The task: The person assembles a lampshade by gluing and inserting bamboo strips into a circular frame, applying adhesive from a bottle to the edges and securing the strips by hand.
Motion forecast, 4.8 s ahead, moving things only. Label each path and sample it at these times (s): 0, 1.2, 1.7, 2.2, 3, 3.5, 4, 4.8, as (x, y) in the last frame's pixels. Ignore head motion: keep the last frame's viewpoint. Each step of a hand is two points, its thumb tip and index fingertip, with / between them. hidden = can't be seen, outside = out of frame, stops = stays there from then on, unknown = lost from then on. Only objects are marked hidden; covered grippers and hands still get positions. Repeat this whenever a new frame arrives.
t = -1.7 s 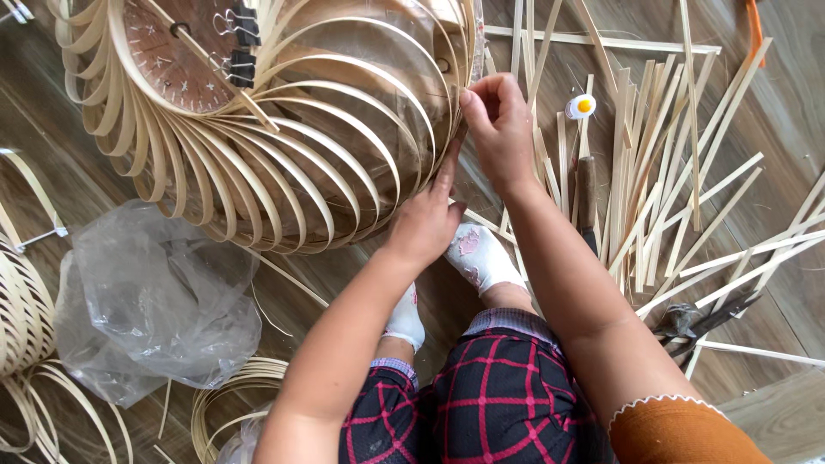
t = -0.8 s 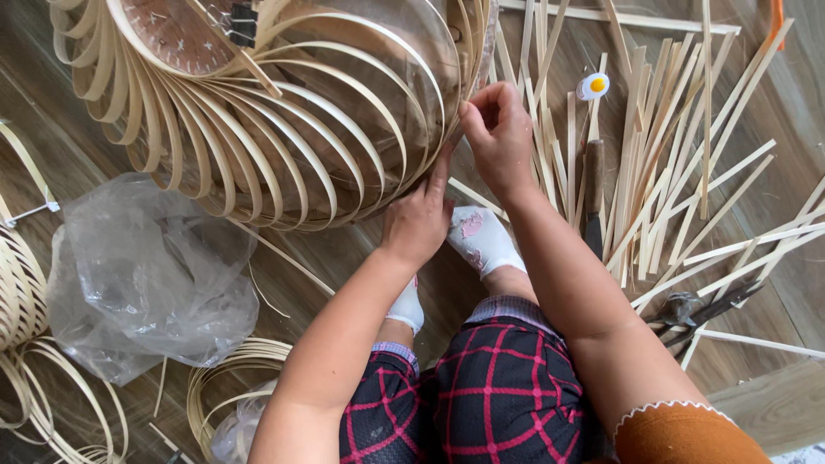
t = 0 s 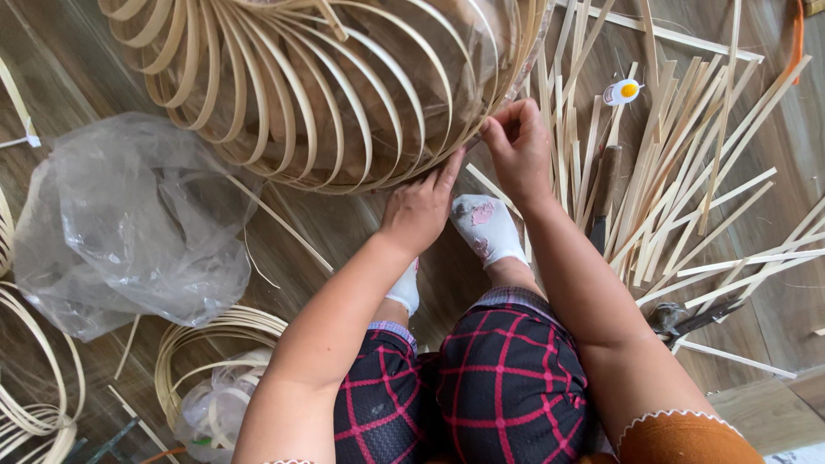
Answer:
left hand: (445, 192)/(457, 144) (404, 208)/(413, 171) (389, 204)/(392, 171) (389, 196)/(393, 166) (374, 189)/(374, 161) (370, 180)/(361, 153) (353, 180)/(326, 147) (324, 168)/(287, 137)
right hand: (484, 120)/(499, 124) (436, 182)/(427, 167) (420, 195)/(397, 182) (425, 189)/(403, 173) (402, 192)/(371, 174) (386, 196)/(343, 179) (374, 194)/(329, 168) (347, 195)/(296, 155)

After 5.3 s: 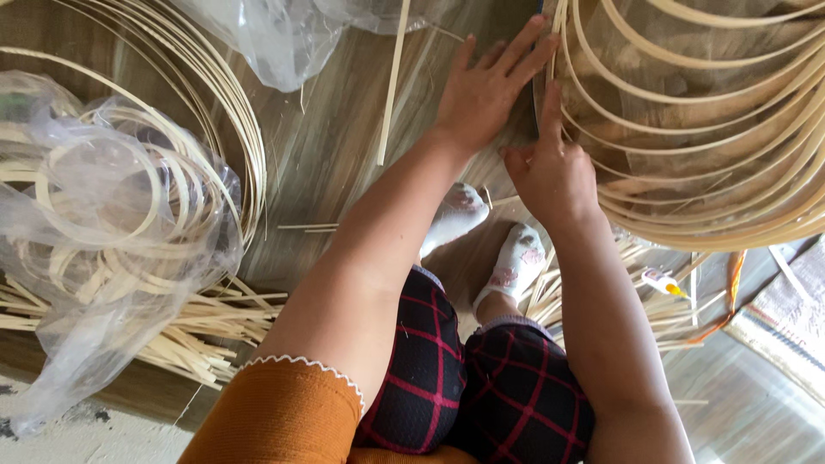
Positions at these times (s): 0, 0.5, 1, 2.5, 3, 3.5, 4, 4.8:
bamboo lampshade on round mould: (696, 110) (696, 110) (696, 110) (683, 156) (809, 152) outside outside outside
glue bottle with yellow nozzle: (661, 281) (661, 281) (661, 281) (661, 281) (661, 281) (628, 302) (748, 322) (766, 314)
left hand: (515, 89)/(548, 35) (508, 83)/(544, 36) (523, 79)/(555, 36) (503, 40)/(506, 28) (492, 91)/(499, 74) (495, 73)/(494, 67) (449, 168)/(440, 158) (367, 145)/(369, 126)
right hand: (513, 154)/(564, 81) (517, 152)/(561, 88) (519, 149)/(565, 85) (596, 261)/(603, 244) (611, 265)/(615, 256) (608, 283)/(633, 294) (737, 311)/(731, 305) (786, 294)/(761, 290)

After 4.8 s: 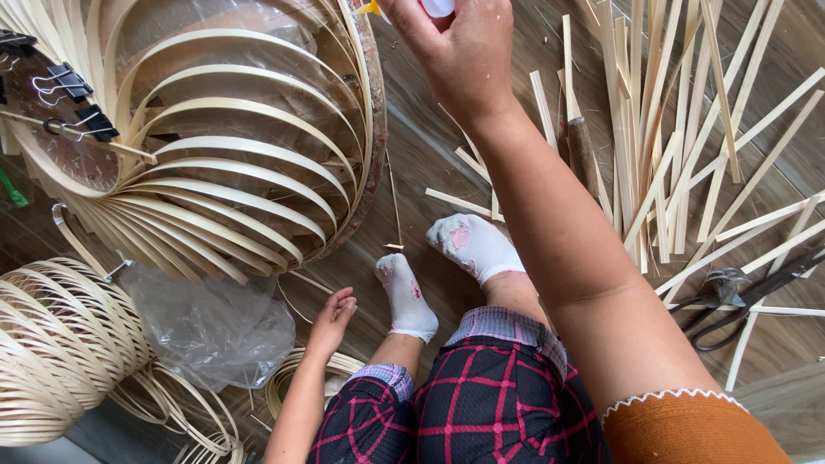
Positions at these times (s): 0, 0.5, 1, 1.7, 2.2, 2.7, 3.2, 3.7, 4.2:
bamboo lampshade on round mould: (193, 129) (193, 129) (193, 129) (193, 129) (193, 129) (193, 129) (172, 106) (261, 165) (261, 165)
glue bottle with yellow nozzle: (432, 6) hidden hidden (428, 68) (422, 106) (403, 139) (442, 146) (449, 119) (435, 121)
left hand: (351, 305)/(350, 290) (351, 306)/(350, 292) (352, 305)/(351, 290) (357, 304)/(356, 289) (361, 300)/(360, 285) (351, 286)/(351, 271) (299, 249)/(293, 232) (368, 266)/(375, 242) (360, 288)/(358, 273)

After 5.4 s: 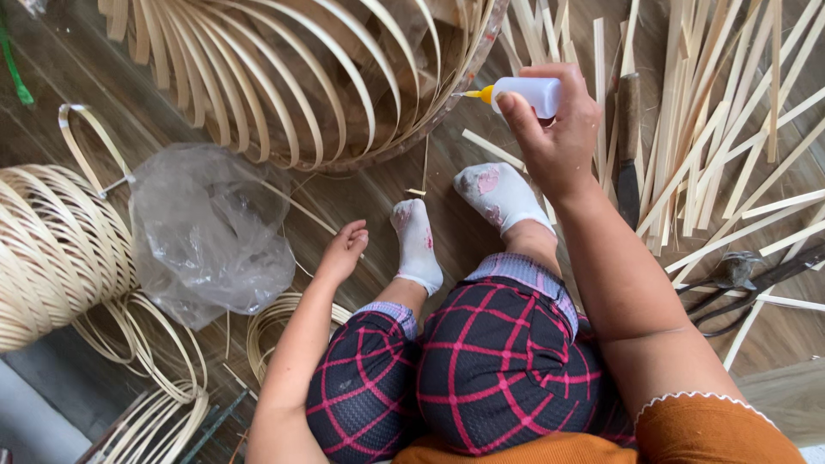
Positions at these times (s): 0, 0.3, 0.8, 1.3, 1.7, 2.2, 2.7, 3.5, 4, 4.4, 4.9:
bamboo lampshade on round mould: (316, 67) (316, 67) (316, 67) (316, 67) (316, 67) (316, 67) (240, 39) (165, 6) outside stops
glue bottle with yellow nozzle: (523, 97) (511, 103) (527, 105) (621, 52) (656, 45) (694, 35) stops
left hand: (365, 240)/(363, 224) (367, 239)/(365, 222) (369, 230)/(365, 213) (367, 236)/(364, 220) (376, 233)/(373, 220) (364, 221)/(362, 207) (314, 171)/(319, 155) (423, 197)/(421, 162) (455, 149)/(434, 74) (432, 148)/(427, 80) (435, 135)/(434, 73)
right hand: (500, 93)/(527, 75) (494, 101)/(517, 82) (535, 121)/(536, 94) (603, 70)/(628, 43) (644, 57)/(673, 28) (631, 106)/(671, 84) (449, 168)/(469, 101) (452, 32)/outside (442, 26)/(458, 25) (446, 43)/(459, 44) (450, 48)/(467, 49)

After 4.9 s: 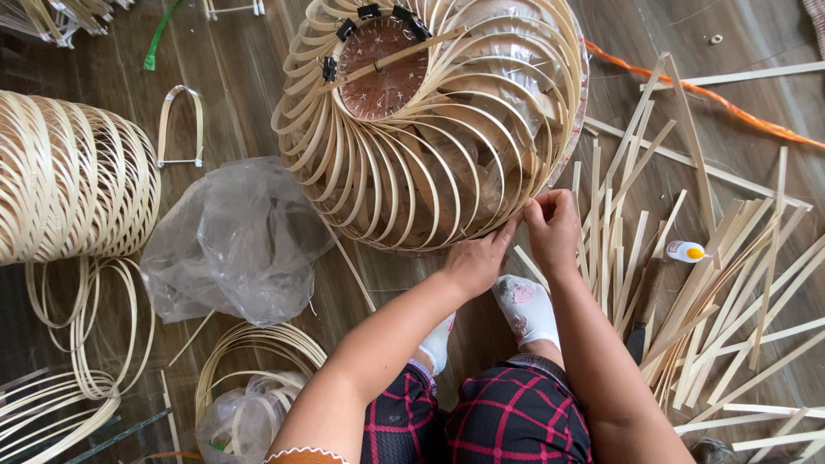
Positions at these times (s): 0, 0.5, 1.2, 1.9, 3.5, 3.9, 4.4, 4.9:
left hand: (495, 249)/(516, 209) (495, 255)/(516, 208) (490, 261)/(506, 217) (476, 260)/(496, 221) (488, 248)/(508, 220) (490, 267)/(508, 224) (472, 251)/(501, 224) (470, 262)/(484, 223)
right hand: (529, 198)/(540, 204) (528, 203)/(536, 207) (528, 206)/(530, 210) (525, 209)/(527, 210) (386, 318)/(369, 295) (394, 296)/(389, 291) (537, 239)/(538, 227) (513, 216)/(521, 219)

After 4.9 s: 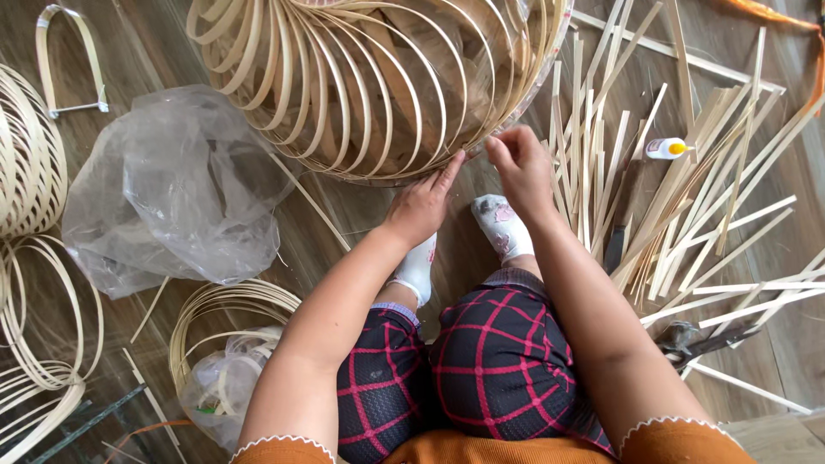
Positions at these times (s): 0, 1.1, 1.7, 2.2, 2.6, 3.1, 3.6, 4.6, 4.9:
left hand: (446, 198)/(458, 153) (425, 214)/(441, 176) (417, 204)/(443, 171) (425, 199)/(452, 170) (459, 185)/(471, 138) (445, 183)/(459, 139) (437, 184)/(447, 140) (408, 190)/(409, 153) (414, 181)/(424, 148)
right hand: (489, 143)/(497, 145) (467, 167)/(466, 186) (464, 180)/(466, 172) (471, 186)/(466, 171) (498, 146)/(493, 120) (492, 143)/(482, 124) (484, 150)/(470, 129) (451, 170)/(429, 142) (480, 151)/(474, 120)

